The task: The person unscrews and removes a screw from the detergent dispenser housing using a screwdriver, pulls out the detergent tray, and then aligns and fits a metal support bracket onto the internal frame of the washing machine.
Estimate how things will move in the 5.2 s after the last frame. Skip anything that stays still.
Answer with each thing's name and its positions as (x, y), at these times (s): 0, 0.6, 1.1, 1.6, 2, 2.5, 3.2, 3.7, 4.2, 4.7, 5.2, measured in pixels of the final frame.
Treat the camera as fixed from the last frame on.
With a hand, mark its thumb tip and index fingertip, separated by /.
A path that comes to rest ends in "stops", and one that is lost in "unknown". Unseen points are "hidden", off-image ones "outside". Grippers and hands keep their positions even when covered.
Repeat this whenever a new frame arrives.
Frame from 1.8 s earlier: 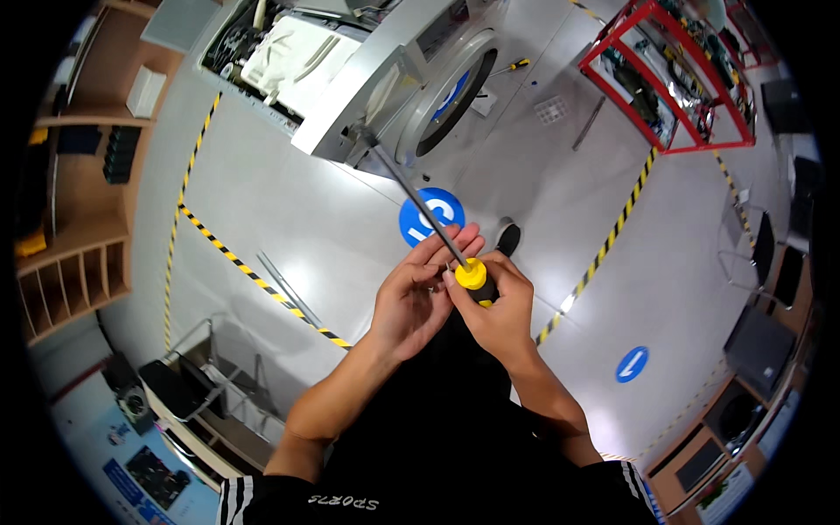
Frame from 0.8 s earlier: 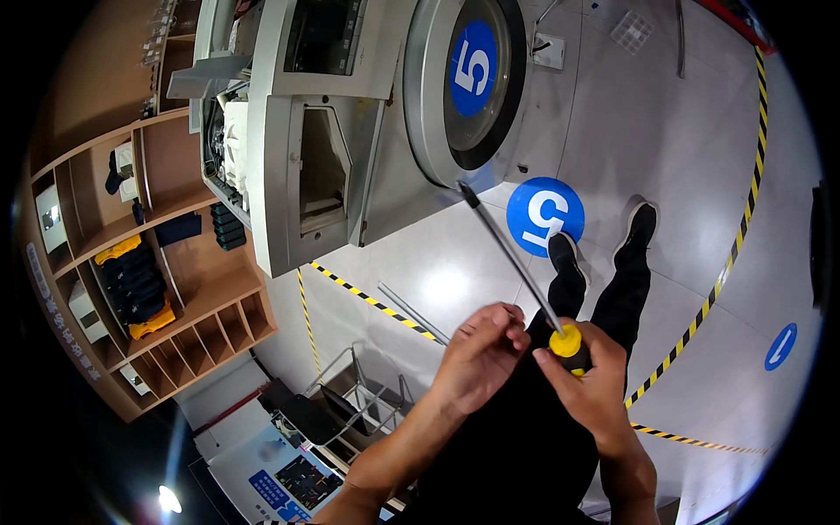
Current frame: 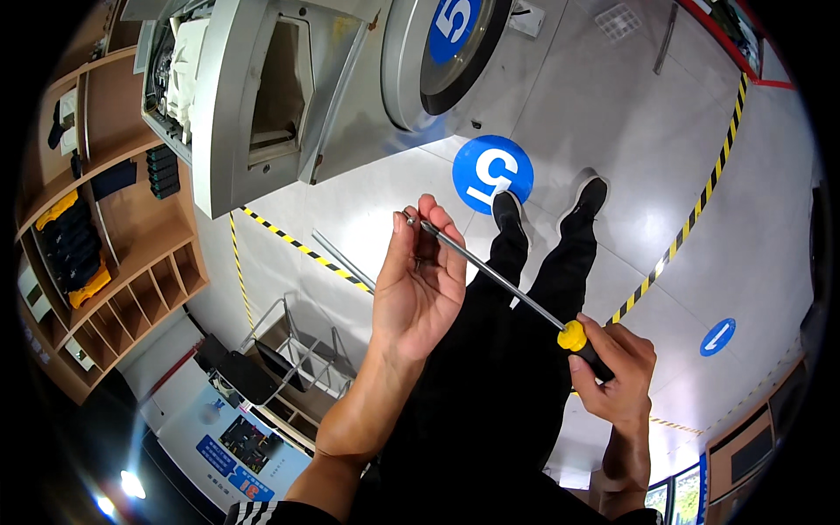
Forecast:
yellow and black screwdriver: (554, 320) (538, 313) (516, 310) (424, 264) (399, 263) (384, 253) (379, 250) (378, 234) (371, 237) (364, 234) (361, 240)
small silver screw: (411, 220) (389, 217) (372, 214) (301, 180) (271, 176) (262, 172) (264, 173) (267, 167) stops
left hand: (391, 217)/(410, 209) (376, 217)/(390, 208) (361, 218)/(375, 212) (291, 190)/(306, 177) (265, 187)/(271, 173) (260, 186)/(264, 173) (263, 185)/(267, 174) (283, 194)/(295, 176) (282, 193)/(307, 188) (285, 195)/(312, 194) (293, 191)/(319, 193)
right hand: (573, 359)/(582, 316) (558, 352)/(564, 308) (534, 352)/(540, 306) (445, 303)/(449, 257) (425, 301)/(419, 250) (412, 292)/(408, 242) (417, 292)/(402, 237) (436, 305)/(440, 232) (428, 306)/(452, 255) (429, 311)/(453, 272) (433, 309)/(444, 283)

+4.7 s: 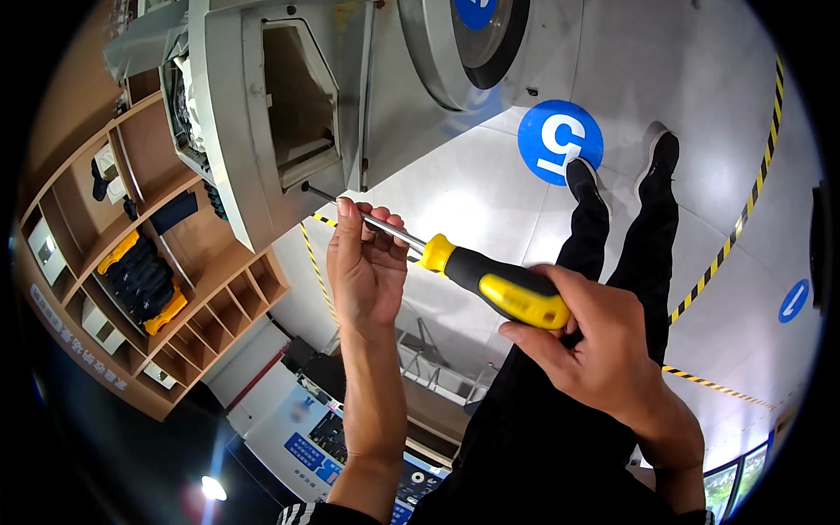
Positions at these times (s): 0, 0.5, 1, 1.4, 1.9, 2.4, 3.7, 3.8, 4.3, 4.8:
yellow and black screwdriver: (425, 247) (424, 252) (428, 253) (432, 246) (427, 251) (421, 263) (426, 262) (426, 261) (429, 247) (475, 283)
left hand: (334, 212)/(363, 205) (341, 206)/(371, 204) (348, 211)/(378, 214) (347, 206)/(380, 209) (354, 209)/(382, 214) (344, 210)/(376, 226) (350, 207)/(371, 207) (348, 206)/(370, 206) (343, 200)/(369, 210) (391, 218)/(412, 236)
right hand: (509, 329)/(533, 279) (513, 324)/(524, 289) (522, 306)/(528, 292) (536, 290)/(525, 284) (518, 311)/(542, 271) (512, 320)/(518, 286) (486, 328)/(508, 283) (484, 328)/(504, 283) (516, 282)/(503, 304) (520, 352)/(523, 327)

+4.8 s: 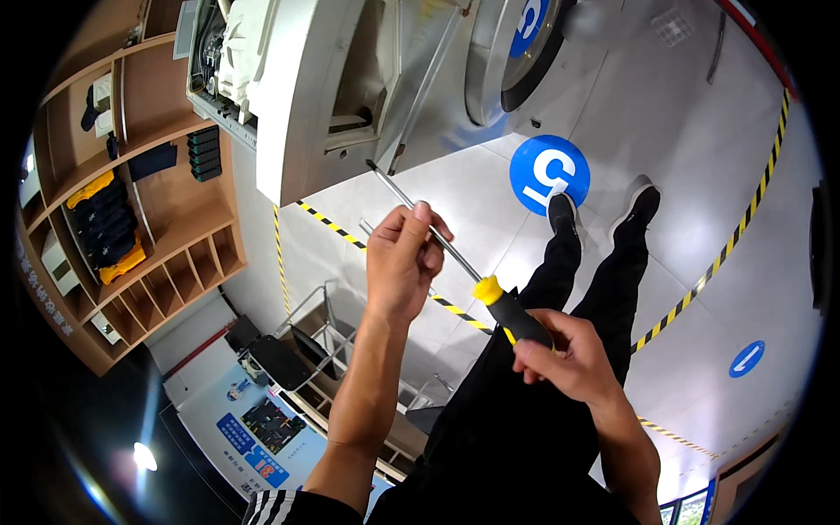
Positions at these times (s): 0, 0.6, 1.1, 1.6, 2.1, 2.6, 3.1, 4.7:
yellow and black screwdriver: (478, 280) (587, 292) (461, 57) (417, 51) (432, 36) (488, 55) (611, 101) hidden
left hand: (414, 203)/(429, 225) (416, 252)/(462, 255) (343, 222)/(376, 224) (306, 180)/(329, 182) (303, 163)/(323, 166) (296, 166)/(318, 169) (235, 134)/(262, 134) (198, 48)/(206, 63)
right hand: (515, 348)/(513, 328) (529, 317)/(532, 309) (438, 171)/(400, 164) (416, 131)/(396, 148) (436, 107)/(408, 124) (455, 141)/(440, 159) (524, 151)/(505, 132) (782, 126)/(775, 124)

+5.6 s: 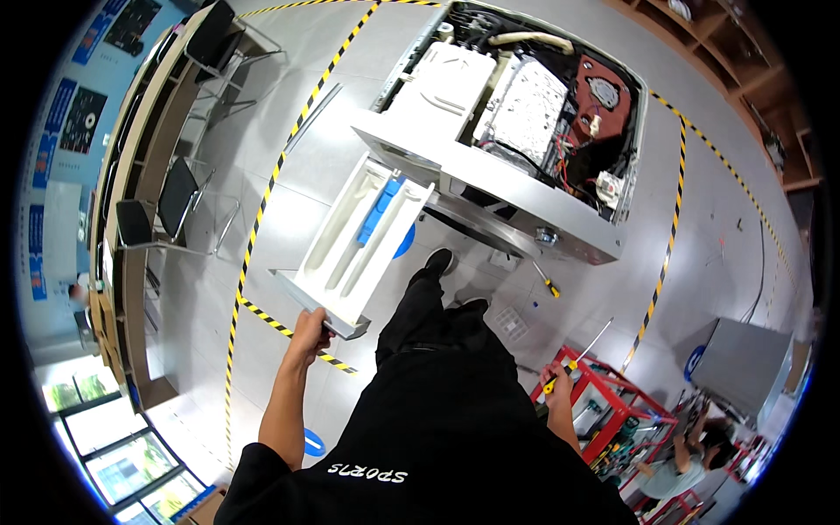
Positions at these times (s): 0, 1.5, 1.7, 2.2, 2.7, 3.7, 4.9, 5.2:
yellow and black screwdriver: (575, 361) (568, 358) (569, 353) (573, 356) (564, 351) (561, 348) (409, 256) (409, 247)
white detergent drawer with gray front: (361, 239) (372, 221) (373, 221) (369, 227) (373, 228) (368, 222) (392, 223) (391, 217)
left hand: (324, 312)/(328, 321) (334, 287)/(337, 294) (335, 286)/(340, 293) (345, 293)/(350, 302) (352, 293)/(356, 297) (343, 279)/(348, 287) (368, 281)/(353, 276) (360, 270)/(359, 280)
right hand: (555, 367)/(554, 363) (547, 369)/(546, 367) (549, 365)/(548, 362) (554, 370)/(553, 366) (543, 367)/(541, 366) (545, 358)/(543, 357) (393, 269)/(405, 255) (399, 263)/(413, 242)

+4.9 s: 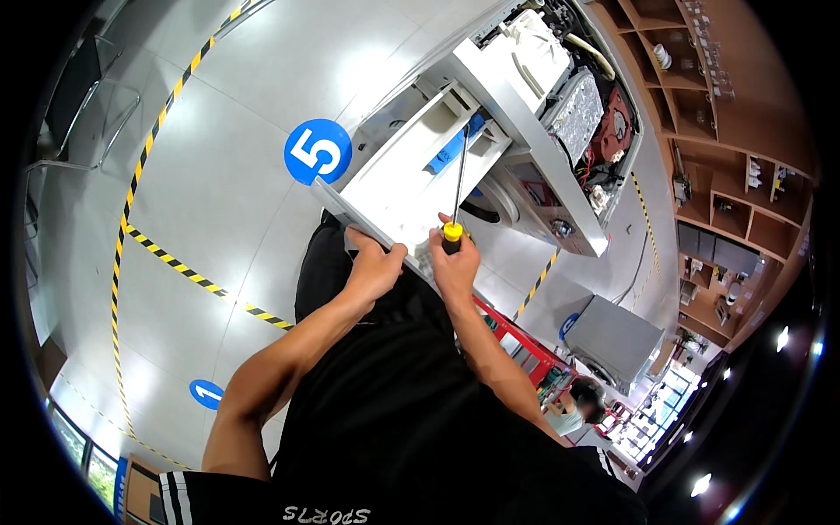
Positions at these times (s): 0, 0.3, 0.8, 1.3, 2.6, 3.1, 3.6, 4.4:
yellow and black screwdriver: (454, 220) (451, 209) (443, 212) (458, 224) (467, 209) (517, 202) (481, 310) (467, 324)
white detergent drawer with gray front: (417, 171) (423, 165) (424, 173) (424, 185) (431, 172) (458, 138) (464, 130) (463, 102)
left hand: (405, 244)/(360, 227) (403, 231)/(372, 235) (354, 228)/(349, 237) (372, 252)/(368, 270) (386, 226)/(376, 240) (424, 155)/(416, 166) (452, 163)/(437, 167) (484, 125)/(473, 121)
right hand: (435, 232)/(444, 217) (437, 224)/(455, 204) (426, 232)/(444, 215) (442, 240)/(450, 235) (449, 227)/(460, 215) (492, 207)/(500, 197) (465, 312)/(467, 307) (452, 327)/(456, 319)

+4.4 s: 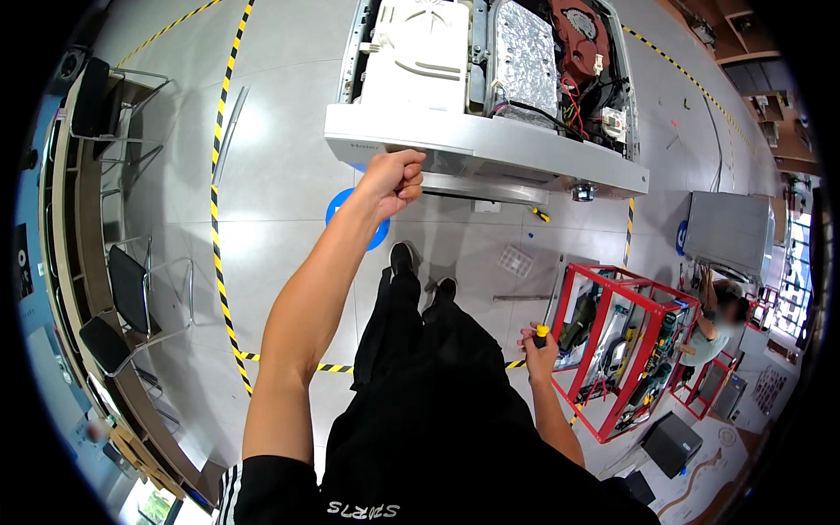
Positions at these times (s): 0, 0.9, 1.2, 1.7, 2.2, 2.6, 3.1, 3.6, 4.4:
yellow and black screwdriver: (543, 325) (536, 336) (534, 341) (525, 347) (531, 340) (533, 342) (539, 338) (539, 331) (382, 212)
white detergent drawer with gray front: (383, 154) (406, 143) (404, 141) (408, 167) (409, 197) (405, 212) stops
left hand: (421, 156)/(404, 165) (416, 172)/(420, 174) (409, 160)/(410, 163) (406, 214)/(403, 220) (404, 272)/(400, 273) (403, 297)/(397, 294) (401, 286)/(395, 286) (399, 294)/(394, 290) (383, 279)/(402, 293)
right hand: (528, 336)/(531, 325) (519, 348)/(523, 338) (518, 352)/(522, 343) (509, 360)/(512, 350) (517, 354)/(519, 345) (520, 356)/(522, 346) (526, 354)/(527, 344) (522, 345)/(523, 336) (399, 239)/(382, 199)

